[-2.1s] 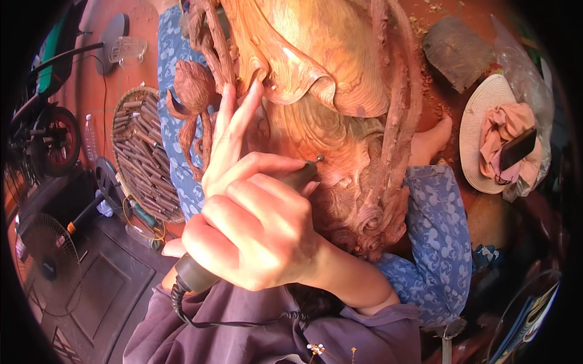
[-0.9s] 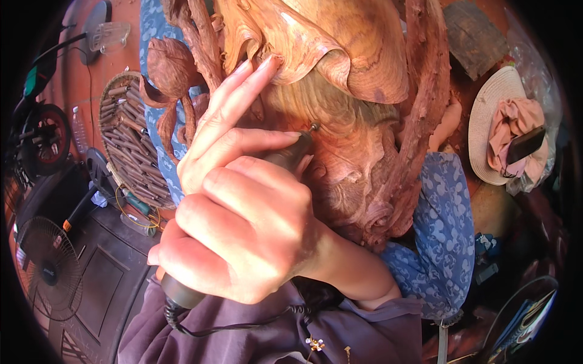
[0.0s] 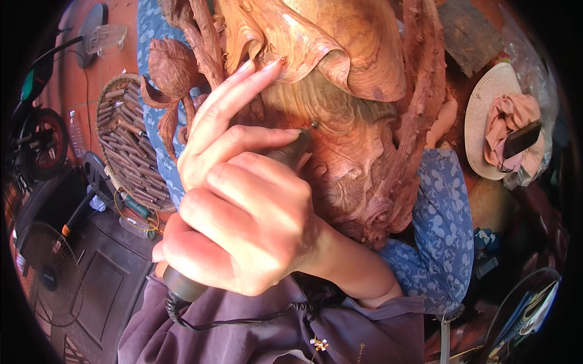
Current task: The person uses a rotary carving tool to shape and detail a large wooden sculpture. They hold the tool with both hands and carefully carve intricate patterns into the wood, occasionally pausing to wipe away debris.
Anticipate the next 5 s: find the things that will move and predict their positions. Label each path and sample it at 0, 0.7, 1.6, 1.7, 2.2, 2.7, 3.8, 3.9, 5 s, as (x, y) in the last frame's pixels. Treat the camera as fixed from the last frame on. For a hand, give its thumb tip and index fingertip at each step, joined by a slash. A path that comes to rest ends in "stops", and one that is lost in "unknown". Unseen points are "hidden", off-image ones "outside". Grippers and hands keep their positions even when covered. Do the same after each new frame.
dark corded rotary carving tool: (240, 215) (273, 228) (266, 222) (264, 221) (263, 223) (244, 210) (239, 204) (238, 202) (232, 197)
left hand: (287, 157)/(284, 132) (328, 195)/(299, 160) (314, 191)/(303, 157) (312, 189)/(300, 155) (310, 195)/(301, 157) (300, 182)/(287, 144) (303, 168)/(284, 144) (302, 161)/(285, 142) (293, 149)/(275, 133)
right hand: (184, 236)/(211, 235) (222, 257)/(243, 253) (212, 250)/(233, 246) (211, 249)/(232, 246) (210, 245)/(235, 246) (192, 238)/(212, 235) (183, 225)/(204, 226) (182, 223)/(203, 224) (168, 223)/(188, 219)

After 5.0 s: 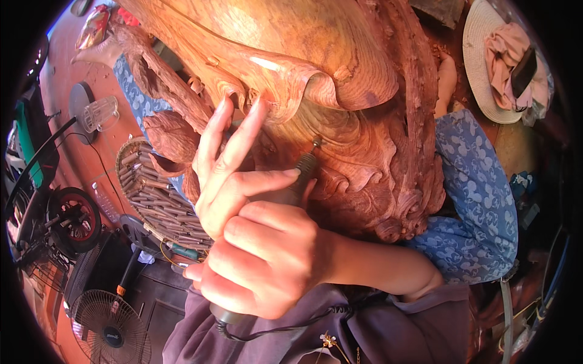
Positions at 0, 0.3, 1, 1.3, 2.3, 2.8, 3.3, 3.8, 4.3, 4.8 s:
dark corded rotary carving tool: (267, 236) (273, 239) (278, 265) (267, 266) (278, 254) (289, 250) (276, 239) (296, 242) (277, 249) (369, 258)
left hand: (309, 173)/(287, 166) (310, 181)/(292, 171) (328, 235)/(304, 206) (305, 233)/(287, 204) (295, 244)/(298, 195) (311, 230)/(305, 186) (303, 220)/(293, 171) (308, 218)/(308, 177) (306, 199)/(289, 184) (355, 227)/(370, 203)
right hand: (217, 272)/(233, 264) (225, 274)/(243, 269) (237, 294)/(254, 290) (232, 299)/(248, 291) (239, 284)/(257, 279) (250, 278)/(268, 275) (238, 271)/(251, 263) (253, 272)/(268, 266) (246, 294)/(258, 286) (338, 269)/(351, 263)

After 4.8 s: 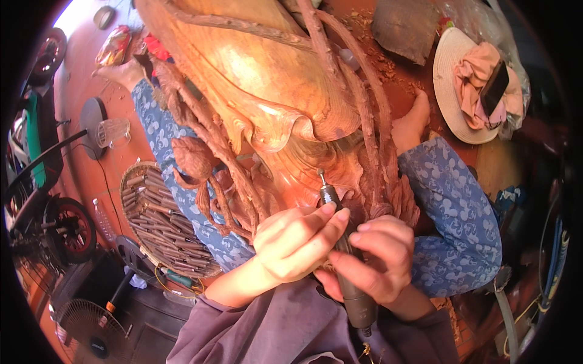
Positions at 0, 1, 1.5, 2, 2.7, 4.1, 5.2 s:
dark corded rotary carving tool: (347, 258) (389, 223) (371, 227) (358, 231) (357, 225) (362, 234) (362, 227)
left hand: (335, 235)/(345, 212) (372, 214)/(402, 203) (349, 210)/(387, 204) (333, 216)/(362, 201) (331, 208)/(361, 197) (337, 220)/(363, 201) (339, 216)/(366, 201)
right hand: (322, 269)/(331, 258) (359, 216)/(368, 185) (352, 209)/(351, 189) (344, 212)/(345, 196) (344, 207)/(347, 189) (346, 218)/(347, 200) (354, 210)/(352, 190)

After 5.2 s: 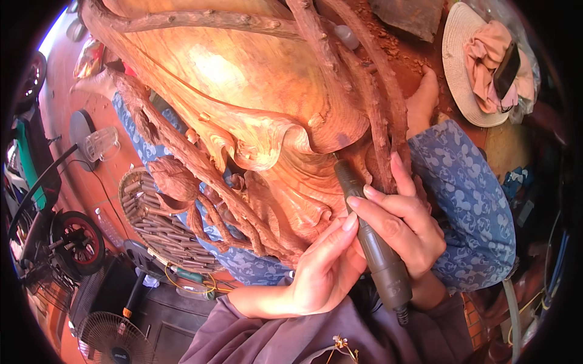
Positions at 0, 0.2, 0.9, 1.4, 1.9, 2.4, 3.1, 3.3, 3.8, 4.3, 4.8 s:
dark corded rotary carving tool: (370, 235) (374, 239) (374, 236) (378, 236) (360, 252) (352, 254) (353, 251) (349, 246) (347, 246) (341, 252) (349, 284)
left hand: (344, 222)/(374, 200) (345, 226)/(380, 206) (347, 222)/(381, 203) (350, 224)/(385, 198) (327, 243)/(367, 215) (319, 244)/(359, 219) (321, 241)/(357, 216) (313, 238)/(354, 214) (313, 234)/(349, 216) (311, 239)/(345, 217) (309, 252)/(309, 234)
right hand: (360, 216)/(357, 197) (360, 222)/(357, 203) (362, 220)/(358, 200) (363, 221)/(361, 199) (350, 232)/(345, 219) (339, 238)/(342, 222) (340, 236)/(342, 220) (337, 234)/(338, 219) (334, 235)/(341, 216) (332, 238)/(334, 221) (326, 275)/(335, 268)

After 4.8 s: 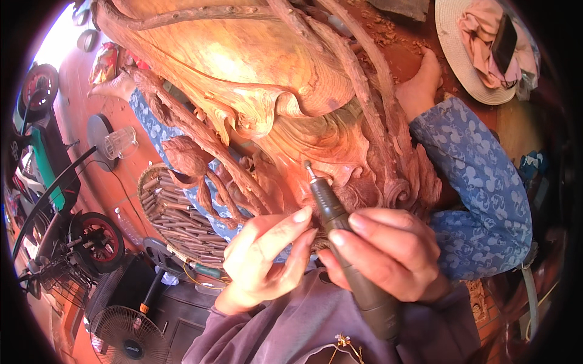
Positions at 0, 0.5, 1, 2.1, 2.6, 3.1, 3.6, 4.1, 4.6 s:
dark corded rotary carving tool: (353, 259) (281, 240) (304, 224) (287, 229) (278, 229) (278, 228) (291, 226) (303, 223) (308, 223)
left hand: (314, 229)/(309, 205) (297, 188)/(277, 178) (306, 182)/(303, 163) (293, 189)/(283, 168) (293, 183)/(281, 168) (290, 182)/(281, 167) (298, 181)/(291, 167) (310, 179)/(297, 166) (316, 177)/(302, 168)
right hand: (329, 251)/(335, 238) (250, 287)/(259, 285) (270, 268)/(279, 264) (257, 280)/(266, 274) (244, 273)/(246, 265) (246, 268)/(241, 261) (254, 266)/(248, 259) (265, 266)/(266, 262) (273, 266)/(273, 260)

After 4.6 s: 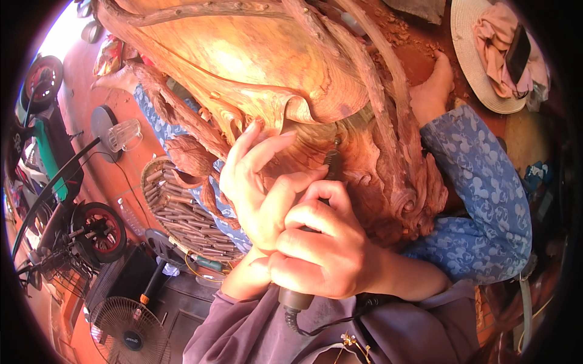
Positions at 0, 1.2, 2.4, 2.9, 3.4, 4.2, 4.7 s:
dark corded rotary carving tool: (314, 228) (286, 231) (256, 222) (257, 223) (273, 230) (277, 228) (283, 230)
left hand: (324, 182)/(311, 172) (297, 189)/(292, 170) (272, 179)/(268, 160) (268, 179)/(266, 158) (283, 186)/(284, 167) (283, 187)/(280, 165) (292, 194)/(287, 171)
right hand: (277, 270)/(277, 265) (238, 258)/(250, 260) (212, 249)/(227, 258) (207, 258)/(225, 258) (216, 263)/(242, 262) (227, 263)/(247, 264) (244, 263)/(257, 265)

